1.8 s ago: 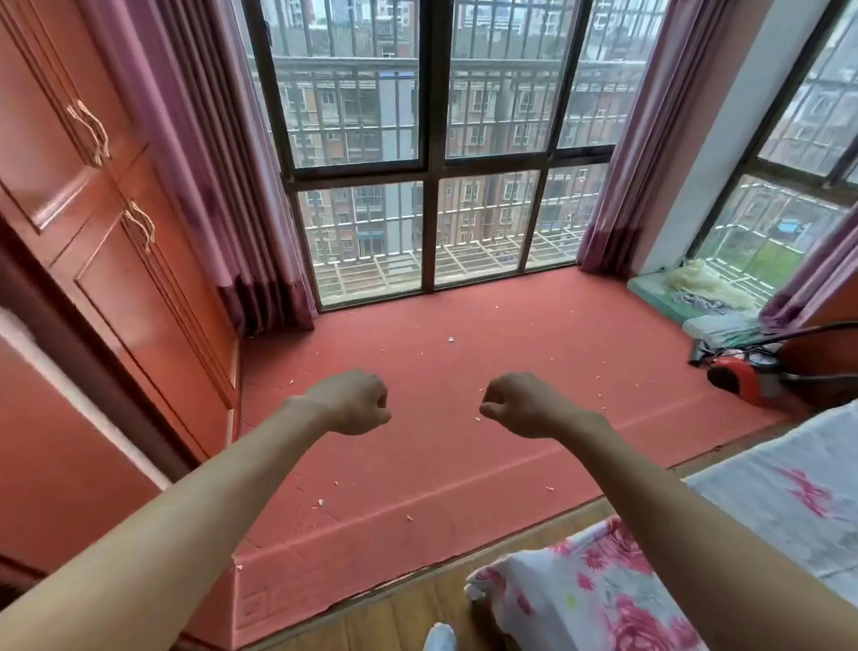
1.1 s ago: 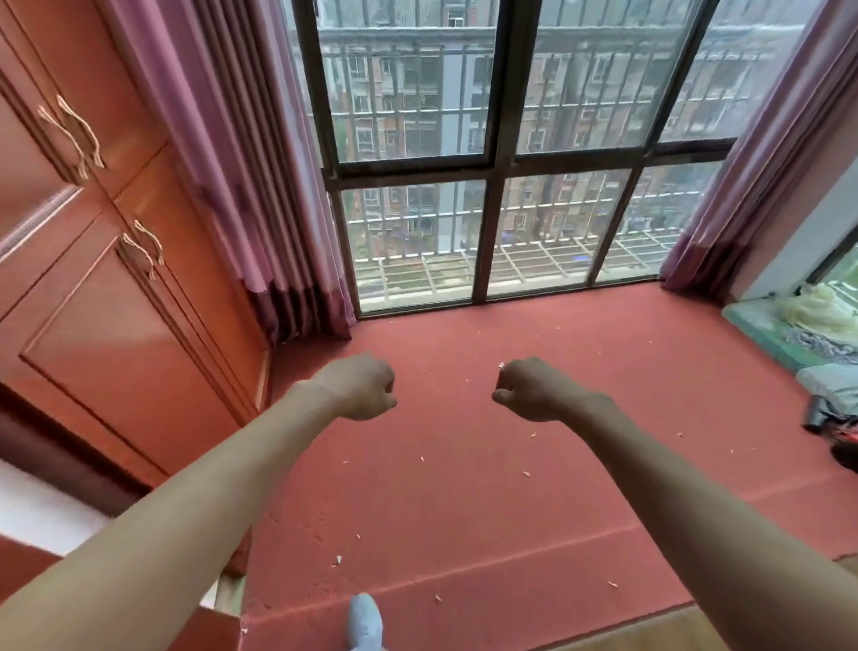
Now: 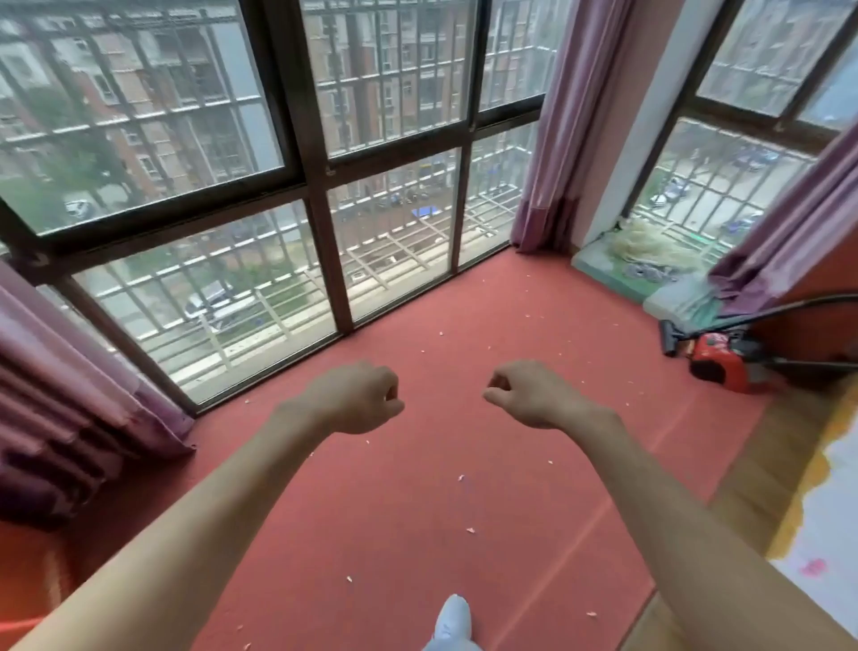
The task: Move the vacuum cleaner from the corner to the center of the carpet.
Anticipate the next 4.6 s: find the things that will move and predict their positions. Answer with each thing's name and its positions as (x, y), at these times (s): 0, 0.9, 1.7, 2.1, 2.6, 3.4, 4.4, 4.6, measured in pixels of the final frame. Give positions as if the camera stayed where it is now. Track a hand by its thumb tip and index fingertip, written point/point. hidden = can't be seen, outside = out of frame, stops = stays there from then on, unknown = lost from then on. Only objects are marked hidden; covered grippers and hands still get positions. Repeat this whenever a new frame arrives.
left hand: (402, 400)/(388, 405) (531, 241)/(520, 247) (669, 212)/(656, 217) (758, 205)/(742, 209) (815, 215)/(801, 219) outside/(849, 205) (813, 212)/(804, 217) (805, 222)/(801, 228)
right hand: (486, 390)/(491, 393) (588, 252)/(592, 261) (729, 226)/(726, 237) (801, 225)/(797, 237) outside outside outside (855, 233)/(847, 241)

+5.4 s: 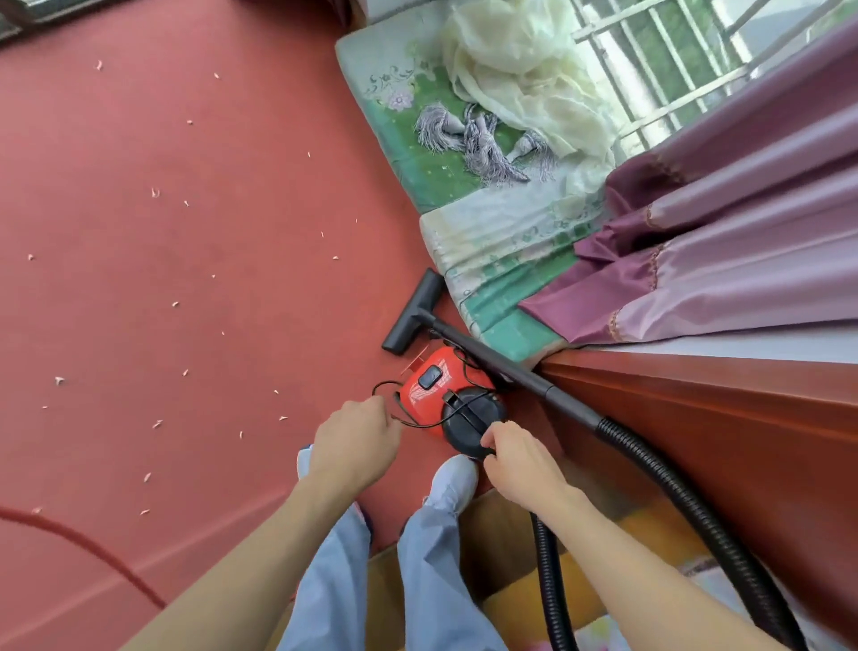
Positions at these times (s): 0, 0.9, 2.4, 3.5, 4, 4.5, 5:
black power cord with plug: (409, 413) (409, 413) (391, 452) (365, 459) (391, 425) (424, 439) (441, 422)
left hand: (382, 416)/(375, 431) (405, 409)/(409, 410) (393, 441)/(410, 446) (364, 403)/(358, 411) (406, 395)/(407, 403) (438, 435)/(449, 420) (461, 408)/(462, 421)
right hand: (495, 453)/(484, 438) (468, 375)/(452, 329) (367, 403)/(367, 392) (379, 401)/(360, 410) (389, 419)/(380, 419) (522, 383)/(525, 368) (522, 402)/(517, 376)

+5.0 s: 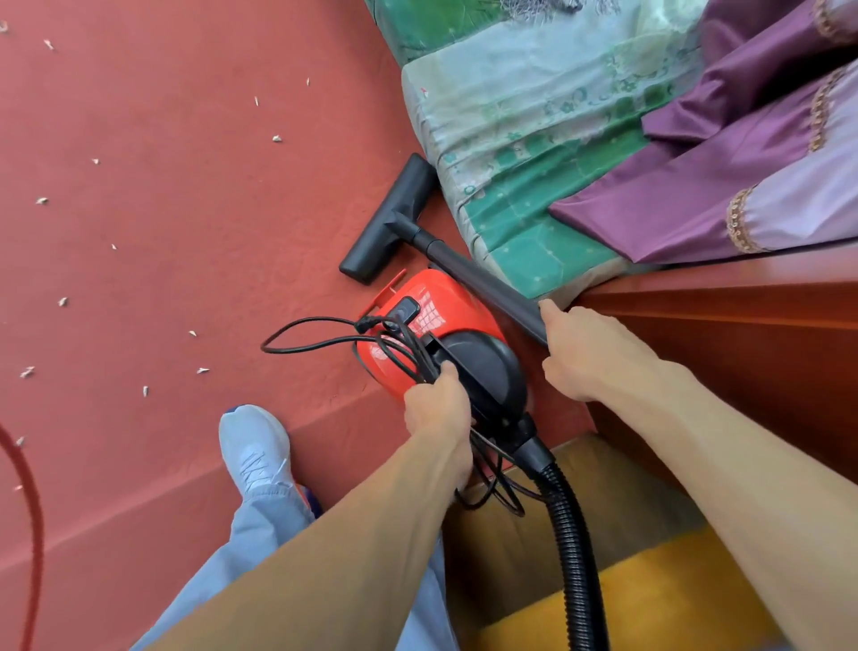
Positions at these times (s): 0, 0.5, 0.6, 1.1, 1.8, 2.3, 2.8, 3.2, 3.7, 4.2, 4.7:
red and black canister vacuum cleaner: (449, 349) (441, 346) (422, 348) (155, 340) hidden hidden hidden hidden hidden hidden hidden
black suction tube with floor nozzle: (507, 299) (500, 305) (487, 299) (269, 248) hidden hidden hidden hidden hidden hidden hidden
black power cord with plug: (422, 383) (419, 376) (399, 380) (130, 395) hidden hidden hidden hidden hidden hidden hidden
left hand: (450, 361)/(451, 382) (428, 348)/(455, 364) (405, 349)/(433, 366) (138, 348)/(170, 379) unknown
right hand: (558, 353)/(550, 309) (527, 358)/(522, 297) (529, 360)/(536, 331) (359, 383)/(405, 321) unknown

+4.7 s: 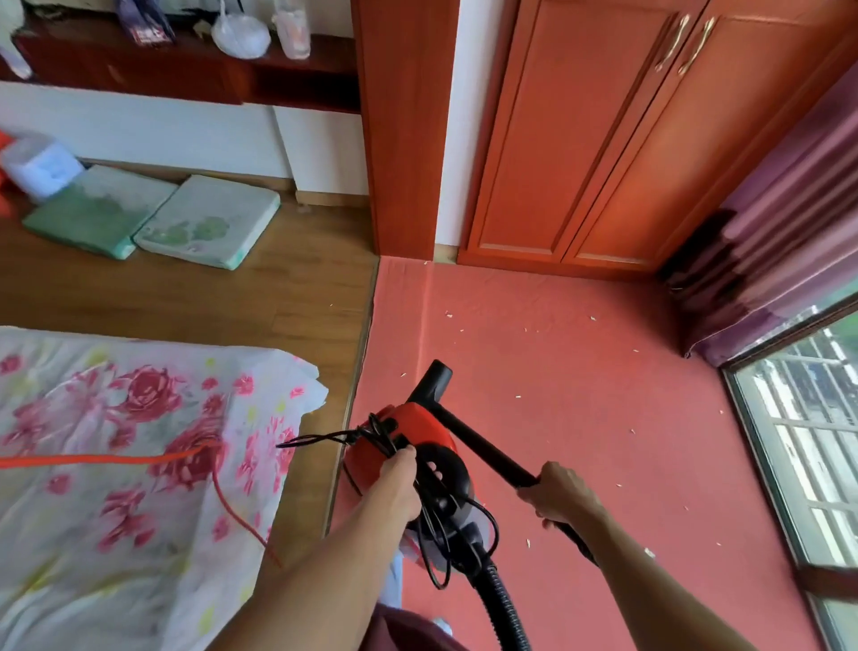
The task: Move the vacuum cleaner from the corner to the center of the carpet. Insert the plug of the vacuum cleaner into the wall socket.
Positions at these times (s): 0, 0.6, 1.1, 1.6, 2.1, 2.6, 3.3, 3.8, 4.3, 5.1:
red and black canister vacuum cleaner: (416, 463) (432, 331) (467, 288) (483, 306) (470, 315) stops
black suction tube with floor nozzle: (483, 448) (509, 366) (524, 317) (522, 337) (515, 333) (518, 324) stops
black power cord with plug: (413, 477) (432, 319) (469, 272) (486, 291) (473, 300) (469, 300) (474, 286) (473, 259) (465, 209) (484, 115)
left hand: (418, 446)/(427, 456) (437, 305)/(445, 307) (468, 265)/(475, 265) (488, 282)/(492, 285) (483, 294)/(480, 303) (481, 301)/(477, 302) (480, 281)/(484, 280) (480, 243)/(482, 248) (466, 217)/(471, 205) (493, 116)/(480, 127)
right hand: (525, 492)/(537, 496) (533, 334)/(547, 341) (558, 279)/(565, 277) (554, 300)/(549, 296) (530, 306)/(530, 300) (529, 307)/(530, 300) (495, 294)/(490, 296) (482, 247)/(477, 259) (478, 201)/(476, 208) (548, 87)/(546, 86)

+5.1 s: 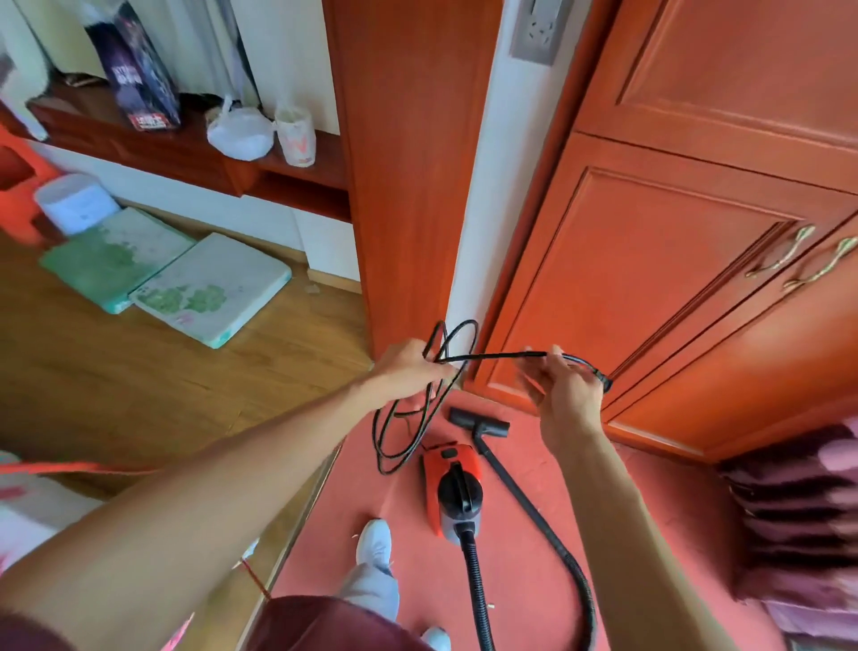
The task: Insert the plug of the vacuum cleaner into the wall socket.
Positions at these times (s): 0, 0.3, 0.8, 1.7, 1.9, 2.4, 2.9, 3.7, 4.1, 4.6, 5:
black power cord with plug: (440, 369) (451, 360) (361, 336) (362, 252) (372, 237) (459, 220) (507, 194) (488, 182) (497, 185) (513, 183) (524, 179)
left hand: (456, 371)/(439, 374) (460, 375)/(458, 369) (368, 321)/(377, 353) (340, 215)/(354, 235) (359, 187)/(365, 216) (475, 156)/(472, 180) (548, 125)/(541, 148) (512, 124)/(510, 129) (518, 127)/(517, 138) (529, 119)/(534, 124) (533, 105)/(542, 113)
right hand: (549, 351)/(543, 357) (593, 288)/(579, 302) (461, 219)/(452, 232) (378, 100)/(359, 103) (391, 87)/(373, 93) (516, 62)/(486, 86) (572, 34)/(544, 60) (543, 53)/(530, 72) (545, 46)/(539, 75) (553, 40)/(548, 54) (554, 38)/(548, 38)

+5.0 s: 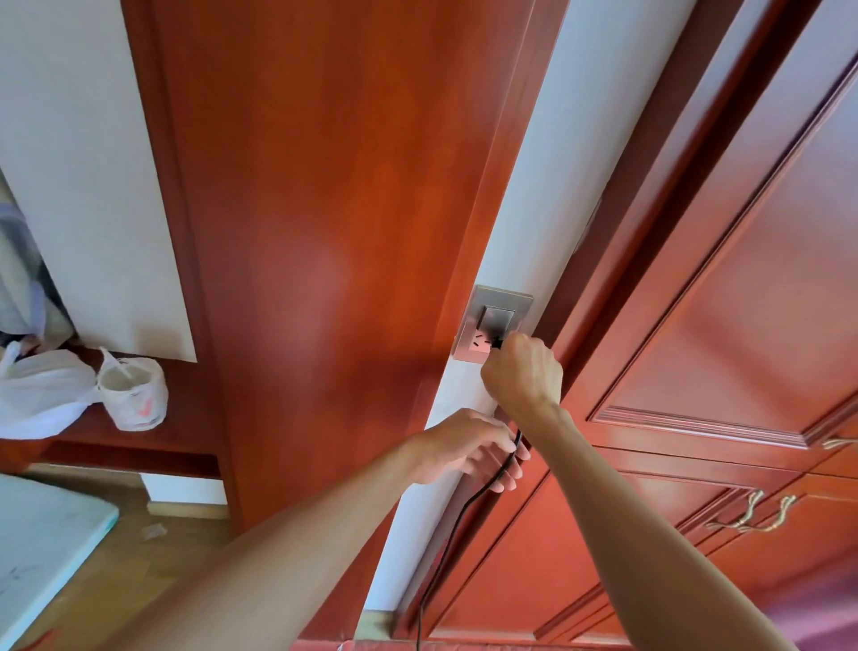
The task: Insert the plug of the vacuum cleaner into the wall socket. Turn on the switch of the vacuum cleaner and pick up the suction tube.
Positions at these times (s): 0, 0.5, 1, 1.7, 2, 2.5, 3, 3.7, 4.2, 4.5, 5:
black power cord with plug: (485, 486) (487, 488) (462, 476) outside stops
left hand: (509, 452)/(523, 462) (508, 443)/(516, 453) (490, 447)/(504, 452) (433, 535)/(438, 522) outside outside outside outside outside outside outside
right hand: (510, 361)/(508, 367) (502, 355)/(496, 365) (507, 369)/(497, 373) (482, 460)/(500, 489) (521, 650)/(516, 642) outside outside outside outside outside outside

